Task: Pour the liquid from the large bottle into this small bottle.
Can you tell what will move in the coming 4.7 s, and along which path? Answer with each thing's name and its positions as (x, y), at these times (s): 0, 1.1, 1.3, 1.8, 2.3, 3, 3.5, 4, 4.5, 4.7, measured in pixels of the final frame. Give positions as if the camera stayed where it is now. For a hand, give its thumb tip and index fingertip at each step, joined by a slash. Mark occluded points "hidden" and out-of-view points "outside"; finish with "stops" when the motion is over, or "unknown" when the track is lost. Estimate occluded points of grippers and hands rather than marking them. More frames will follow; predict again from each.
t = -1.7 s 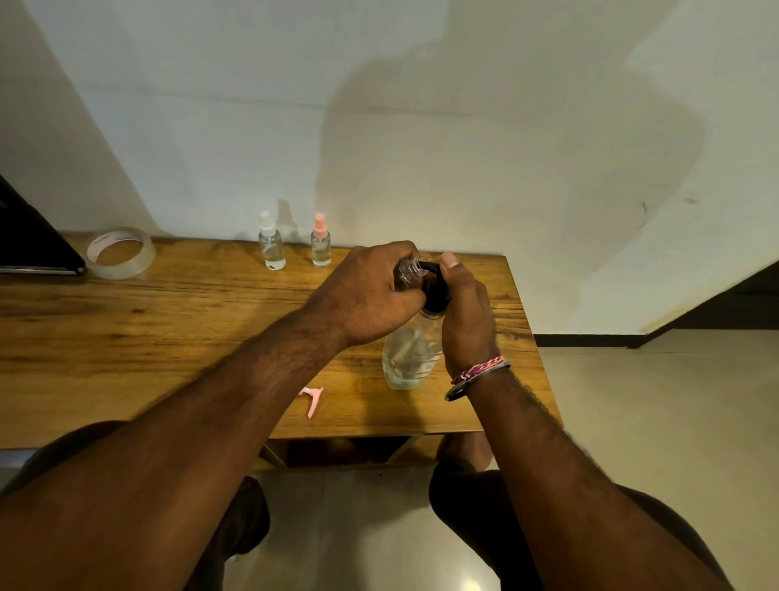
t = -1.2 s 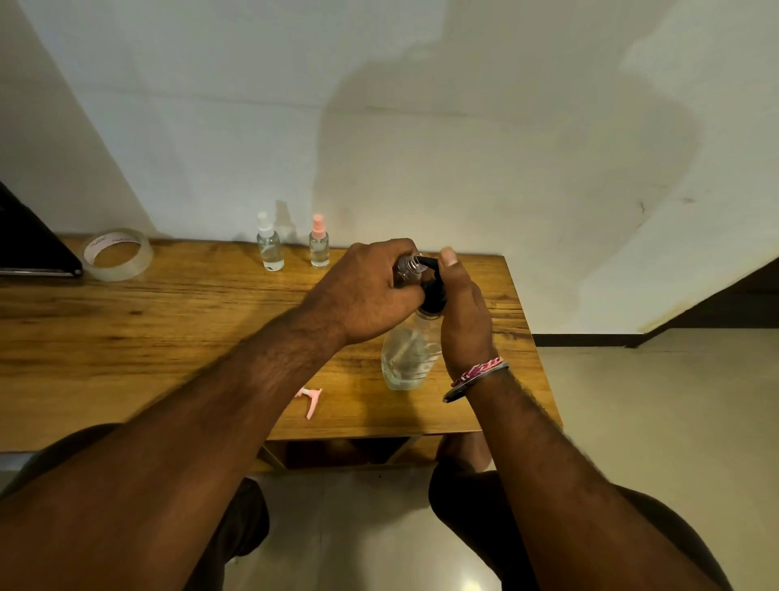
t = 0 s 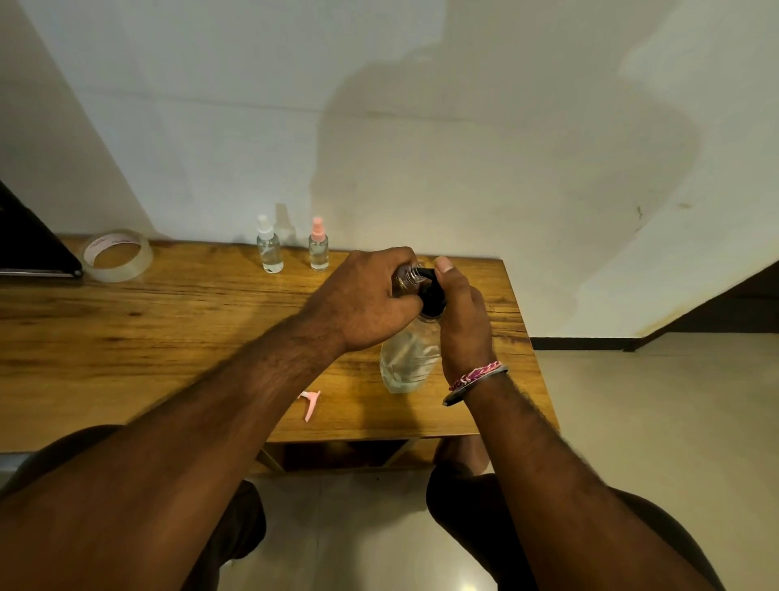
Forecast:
right hand: (437, 262)/(402, 281) (432, 257)/(403, 273) (433, 260)/(402, 275) (445, 251)/(402, 266) (435, 259)/(399, 267) (445, 252)/(399, 264) (439, 257)/(401, 274) (435, 260)/(399, 278) (437, 251)/(399, 265) (439, 256)/(400, 268)

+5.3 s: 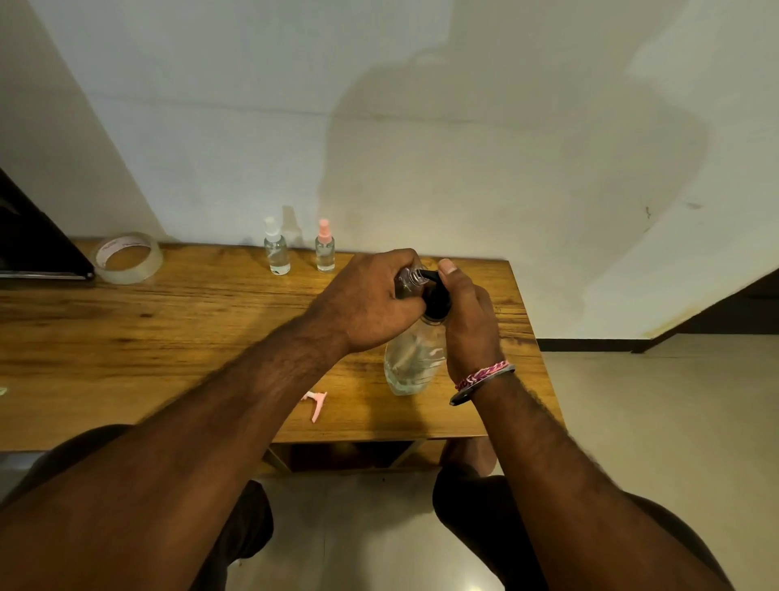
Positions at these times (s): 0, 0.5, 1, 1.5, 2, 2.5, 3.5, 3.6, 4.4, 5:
right hand: (440, 264)/(410, 285) (447, 248)/(407, 265) (441, 257)/(405, 273) (439, 257)/(402, 273) (439, 258)/(402, 268) (441, 264)/(408, 271) (440, 257)/(403, 270) (439, 258)/(402, 270) (433, 253)/(402, 270) (439, 262)/(403, 269)

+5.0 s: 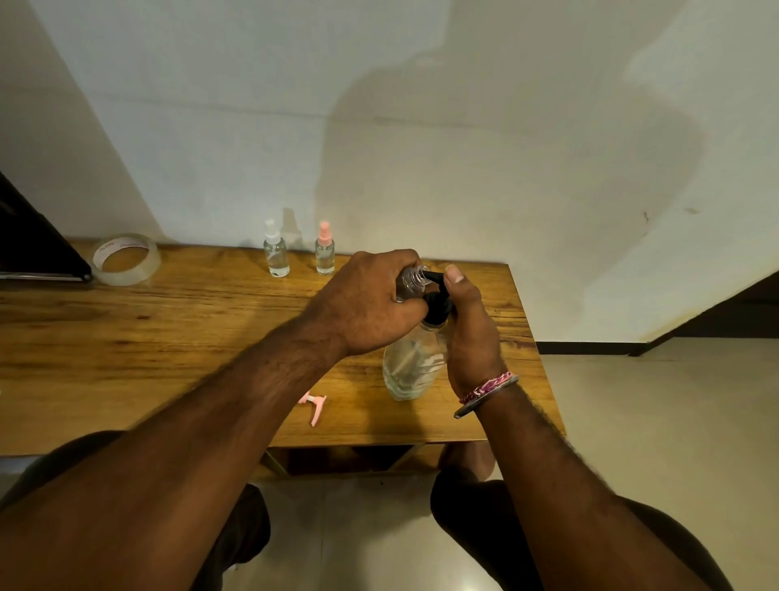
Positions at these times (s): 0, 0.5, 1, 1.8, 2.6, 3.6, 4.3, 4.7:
right hand: (442, 267)/(405, 273) (437, 270)/(410, 282) (444, 257)/(402, 275) (436, 272)/(418, 288) (437, 268)/(403, 277) (439, 262)/(399, 274) (437, 268)/(409, 292) (436, 263)/(403, 279)

